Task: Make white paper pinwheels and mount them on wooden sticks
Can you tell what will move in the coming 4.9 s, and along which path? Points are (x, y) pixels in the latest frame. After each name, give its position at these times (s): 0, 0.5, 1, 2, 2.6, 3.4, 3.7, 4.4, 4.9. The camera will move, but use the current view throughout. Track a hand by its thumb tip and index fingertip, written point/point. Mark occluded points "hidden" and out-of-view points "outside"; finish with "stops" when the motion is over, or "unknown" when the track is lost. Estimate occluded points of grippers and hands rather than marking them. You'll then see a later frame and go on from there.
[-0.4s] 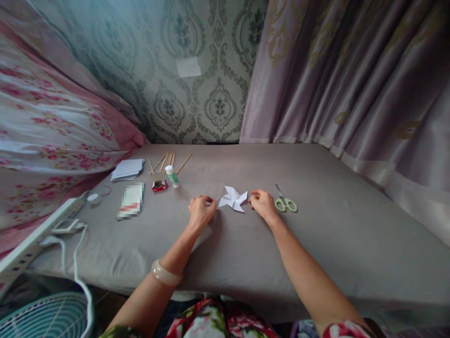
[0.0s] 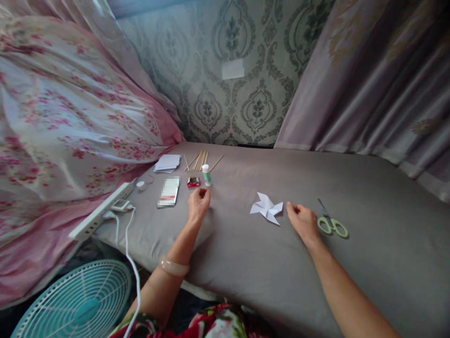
small metal thumbtack: hidden hidden hidden hidden hidden hidden hidden (211, 174) (243, 183)
left hand: (208, 192)/(209, 193) (185, 181)/(188, 177) (185, 177)/(186, 176) (185, 181)/(188, 177) (186, 183)/(190, 181) (191, 182)/(191, 183) (191, 182)/(191, 184) (211, 174)/(211, 176) (245, 180)/(243, 186)
right hand: (288, 204)/(287, 213) (289, 204)/(289, 215) (288, 204)/(288, 215) (285, 206)/(288, 217) (283, 207)/(287, 217) (283, 207)/(286, 217) (283, 207)/(286, 217) (283, 207)/(285, 216) (282, 199)/(282, 205)

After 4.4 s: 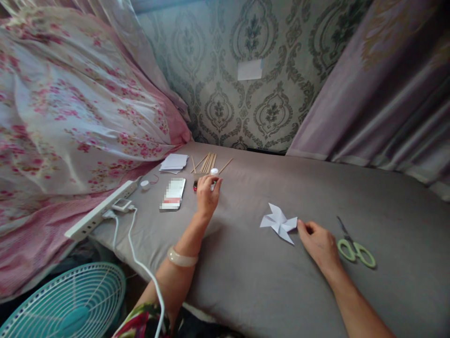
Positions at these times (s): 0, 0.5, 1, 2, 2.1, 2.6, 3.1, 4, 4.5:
white paper pinwheel: (279, 223) (279, 223) (279, 223) (279, 223) (279, 223) (281, 221) (286, 220) (290, 210) (292, 210)
small metal thumbtack: (220, 179) (257, 194) (284, 211) (293, 215) (297, 215) (300, 212) (299, 216) (293, 217) (292, 216)
left hand: (220, 180)/(220, 181) (260, 191)/(255, 196) (288, 208)/(282, 216) (295, 207)/(292, 216) (285, 202)/(284, 210) (276, 215)/(269, 212) (282, 215)/(276, 214) (289, 212)/(280, 206) (293, 214)/(289, 207)
right hand: (298, 223)/(299, 233) (299, 216)/(298, 222) (296, 219)/(290, 216) (298, 217)/(296, 220) (299, 217)/(297, 218) (302, 215)/(297, 212) (299, 215)/(298, 216) (296, 218)/(294, 219) (296, 218)/(293, 218)

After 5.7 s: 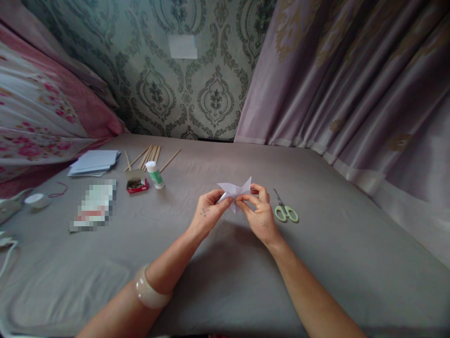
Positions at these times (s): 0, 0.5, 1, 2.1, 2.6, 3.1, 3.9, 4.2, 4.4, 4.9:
white paper pinwheel: (235, 193) (235, 195) (234, 195) (235, 195) (235, 196) (235, 197) (236, 203) (234, 205) stops
left hand: (236, 199)/(235, 197) (236, 200)/(236, 198) (236, 200)/(236, 198) (239, 204)/(239, 198) (240, 204)/(239, 200) (239, 203)/(239, 198) (237, 205)/(238, 202) (234, 207)/(236, 203) (234, 208)/(235, 204) (235, 209)/(232, 207)
right hand: (238, 200)/(236, 201) (237, 201)/(236, 203) (236, 201)/(236, 203) (237, 201)/(237, 203) (237, 202)/(238, 203) (237, 200)/(244, 187) (234, 204)/(234, 201) (232, 205)/(232, 203) stops

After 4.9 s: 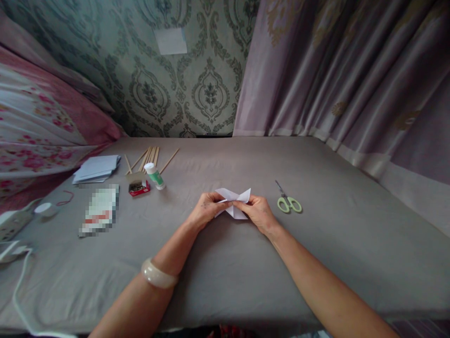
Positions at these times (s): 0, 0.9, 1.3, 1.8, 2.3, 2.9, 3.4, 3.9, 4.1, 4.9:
white paper pinwheel: (233, 203) (235, 198) (240, 202) (240, 202) (239, 202) (239, 202) (239, 202) (235, 196) (235, 198) (237, 192)
right hand: (232, 203)/(232, 200) (241, 198)/(239, 196) (246, 200)/(241, 199) (246, 201)/(239, 199) (246, 201)/(239, 200) (245, 200)/(241, 200) (245, 200)/(240, 200) (237, 199)/(237, 200) (233, 200)/(233, 200) (239, 194)/(241, 193)

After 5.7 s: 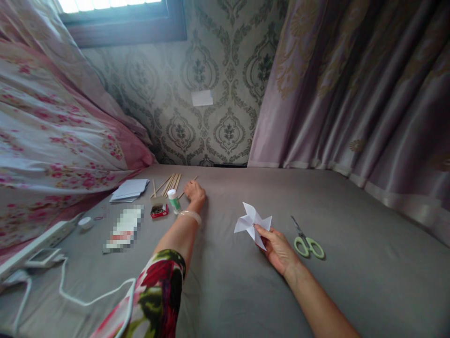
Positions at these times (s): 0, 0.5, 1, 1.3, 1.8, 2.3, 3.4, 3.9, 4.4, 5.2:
white paper pinwheel: (252, 224) (251, 224) (253, 222) (257, 220) (268, 209) (264, 180) (254, 200) stops
wooden stick: (188, 187) (189, 187) (206, 193) (221, 199) (225, 221) (217, 211) (225, 201) stops
right hand: (254, 226)/(254, 225) (253, 226)/(251, 225) (255, 225)/(254, 224) (258, 223)/(260, 222) (267, 213)/(270, 215) (259, 184)/(261, 187) (243, 195)/(252, 205) (244, 192)/(248, 205) (242, 194)/(251, 206) (244, 196)/(252, 207)

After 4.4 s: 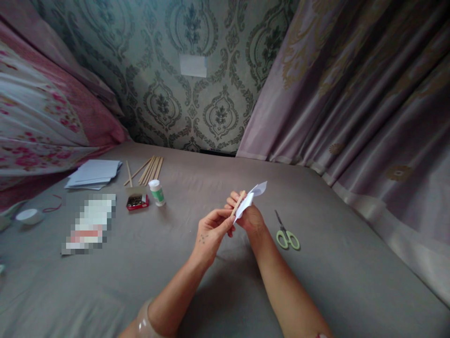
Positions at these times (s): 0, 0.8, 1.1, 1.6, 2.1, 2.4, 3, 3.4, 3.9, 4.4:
white paper pinwheel: (249, 199) (250, 199) (251, 201) (250, 201) (238, 189) (232, 188) stops
wooden stick: (233, 213) (233, 214) (234, 214) (233, 214) (224, 212) (222, 215) (223, 217) stops
left hand: (236, 219)/(235, 217) (237, 218)/(236, 216) (237, 218)/(237, 217) (237, 219)/(236, 217) (229, 213)/(229, 211) stops
right hand: (239, 194)/(245, 205) (242, 197)/(246, 207) (245, 197)/(247, 206) (245, 197)/(246, 206) (238, 194)/(237, 193) (234, 191)/(233, 189) (230, 191)/(228, 192) stops

